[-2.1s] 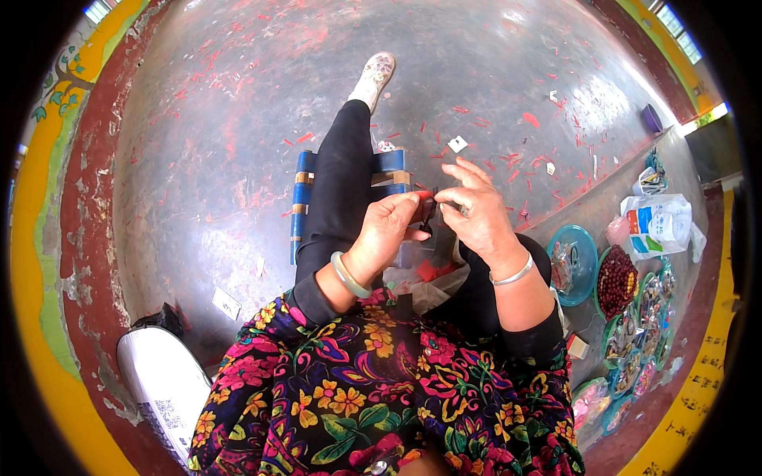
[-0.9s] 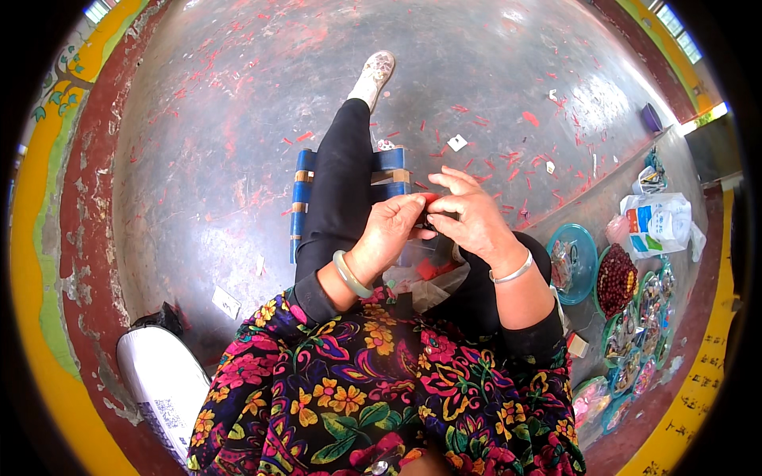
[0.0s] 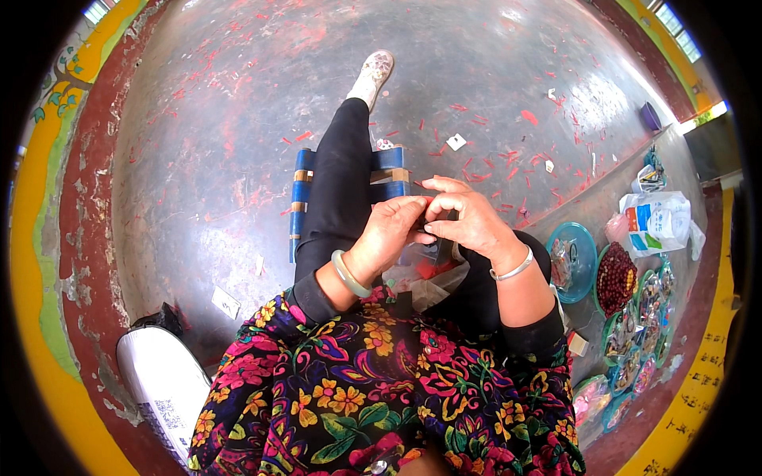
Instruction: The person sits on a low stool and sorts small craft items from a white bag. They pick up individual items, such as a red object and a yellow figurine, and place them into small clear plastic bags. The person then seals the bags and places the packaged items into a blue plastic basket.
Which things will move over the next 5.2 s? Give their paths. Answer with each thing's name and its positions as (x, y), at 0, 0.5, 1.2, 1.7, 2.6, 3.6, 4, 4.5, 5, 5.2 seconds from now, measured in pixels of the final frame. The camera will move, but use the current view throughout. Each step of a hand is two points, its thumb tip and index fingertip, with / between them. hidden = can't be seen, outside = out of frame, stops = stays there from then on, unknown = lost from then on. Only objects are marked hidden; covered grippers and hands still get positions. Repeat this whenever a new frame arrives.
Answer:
small clear plastic bag with dark corded pendant: (423, 223) (424, 223) (424, 217) (423, 219) (425, 215) (429, 208) (448, 189) (454, 120) (418, 104) (393, 105)
thin red backing strip: (427, 200) (424, 198) (420, 196) (427, 199) (425, 192) (427, 186) (443, 165) (457, 98) (418, 83) (392, 82)
left hand: (419, 200)/(436, 205) (416, 197)/(435, 201) (413, 195)/(432, 197) (417, 198)/(433, 201) (414, 196)/(428, 193) (412, 190)/(422, 189) (436, 168)/(444, 170) (448, 102)/(454, 103) (406, 87)/(413, 93) (380, 83)/(392, 90)
right hand: (434, 226)/(431, 218) (432, 217)/(432, 208) (434, 216)/(433, 205) (431, 223)/(428, 216) (430, 204)/(437, 192) (437, 194)/(439, 190) (460, 178)/(457, 177) (466, 110)/(459, 109) (425, 93)/(421, 90) (404, 91)/(400, 90)

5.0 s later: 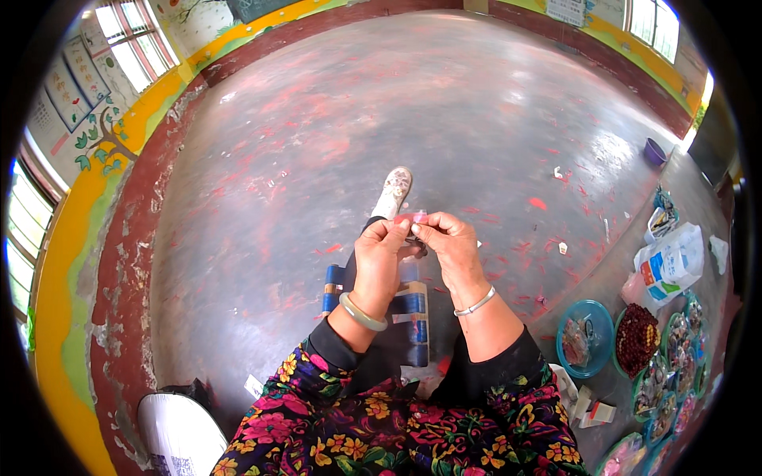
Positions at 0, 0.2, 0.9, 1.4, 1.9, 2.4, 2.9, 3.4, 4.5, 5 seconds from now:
small clear plastic bag with dark corded pendant: (412, 236) (392, 240) (396, 257) (391, 258) (391, 260) (389, 265) (393, 267) stops
thin red backing strip: (411, 218) (390, 220) (389, 234) (383, 235) (388, 236) (384, 244) hidden hidden hidden (392, 253)
left hand: (401, 222)/(407, 226) (380, 222)/(390, 227) (378, 241)/(388, 239) (372, 243)/(385, 236) (372, 245)/(386, 240) (384, 252)/(394, 246) (391, 261)/(394, 249) (389, 264)/(396, 253) stops
right hand: (416, 226)/(414, 223) (400, 227)/(396, 225) (397, 240)/(397, 241) (396, 239)/(397, 243) (400, 237)/(400, 243) (394, 252)/(391, 245) (397, 257)/(394, 251) (399, 258)/(398, 254) (400, 262)/(401, 259) (401, 262)/(397, 252)

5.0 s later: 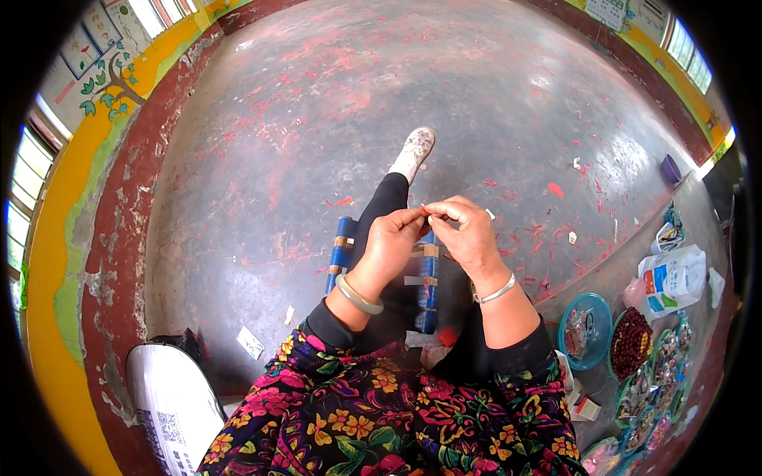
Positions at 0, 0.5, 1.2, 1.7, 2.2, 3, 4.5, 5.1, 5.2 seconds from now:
small clear plastic bag with dark corded pendant: (425, 226) (424, 233) (426, 230) (428, 232) (427, 228) (411, 228) (429, 234) (436, 241) (436, 241)
thin red backing strip: (423, 209) (424, 210) (427, 211) (431, 211) (435, 214) (474, 195) hidden hidden hidden
left hand: (421, 219)/(429, 212) (422, 223)/(431, 214) (422, 221)/(425, 211) (426, 223)/(431, 214) (424, 223)/(432, 219) (398, 215)/(414, 216) (411, 218)/(426, 217) (420, 224)/(429, 220) (422, 224)/(430, 220)
right hand: (433, 220)/(430, 209) (434, 220)/(433, 219) (434, 220)/(435, 216) (438, 218)/(442, 219) (443, 214)/(443, 212) (484, 188)/(481, 187) (480, 193)/(473, 193) (443, 220)/(442, 219) (442, 222)/(442, 221)

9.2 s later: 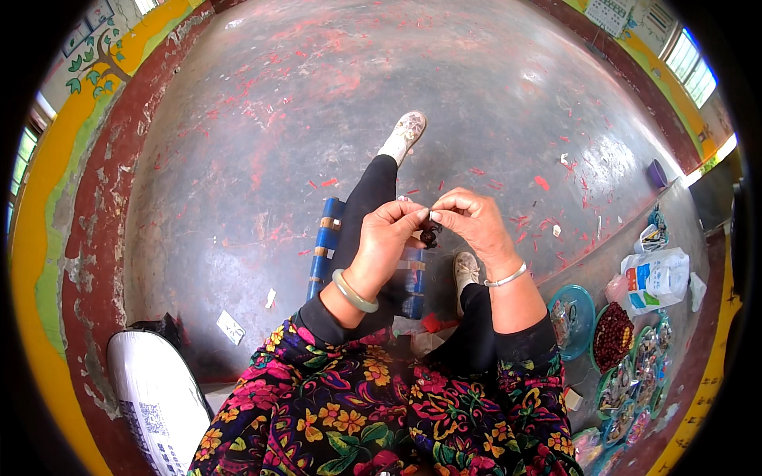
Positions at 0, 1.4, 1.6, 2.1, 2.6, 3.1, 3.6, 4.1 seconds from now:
left hand: (419, 211)/(425, 213) (420, 212)/(425, 212) (421, 215)/(424, 217) (420, 216)/(424, 214) (424, 223)/(428, 218) (430, 229)/(433, 223) (431, 238)/(432, 231) (432, 237)/(433, 231)

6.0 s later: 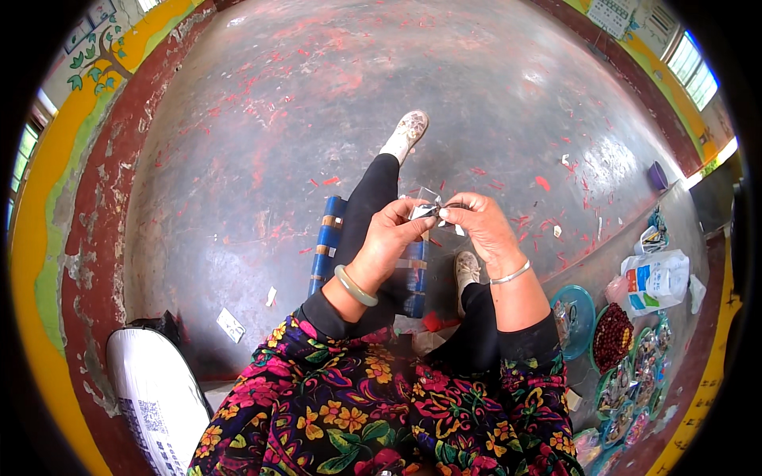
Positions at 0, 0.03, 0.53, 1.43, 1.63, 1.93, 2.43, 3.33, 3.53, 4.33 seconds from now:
left hand: (429, 221)/(432, 210) (428, 220)/(431, 209) (419, 210)/(416, 203) (422, 219)/(424, 211) (425, 225)/(429, 219) (421, 221)/(428, 221) (418, 211)/(427, 208) (428, 219)/(434, 218) (427, 218)/(435, 217) (418, 220)/(425, 221)
right hand: (445, 213)/(442, 209) (445, 215)/(442, 210) (443, 208)/(435, 208) (438, 212)/(432, 209) (439, 214)/(434, 211) (443, 212)/(437, 208) (443, 208)/(438, 203) (453, 195)/(448, 197) (455, 193)/(450, 195) (447, 197)/(441, 204)

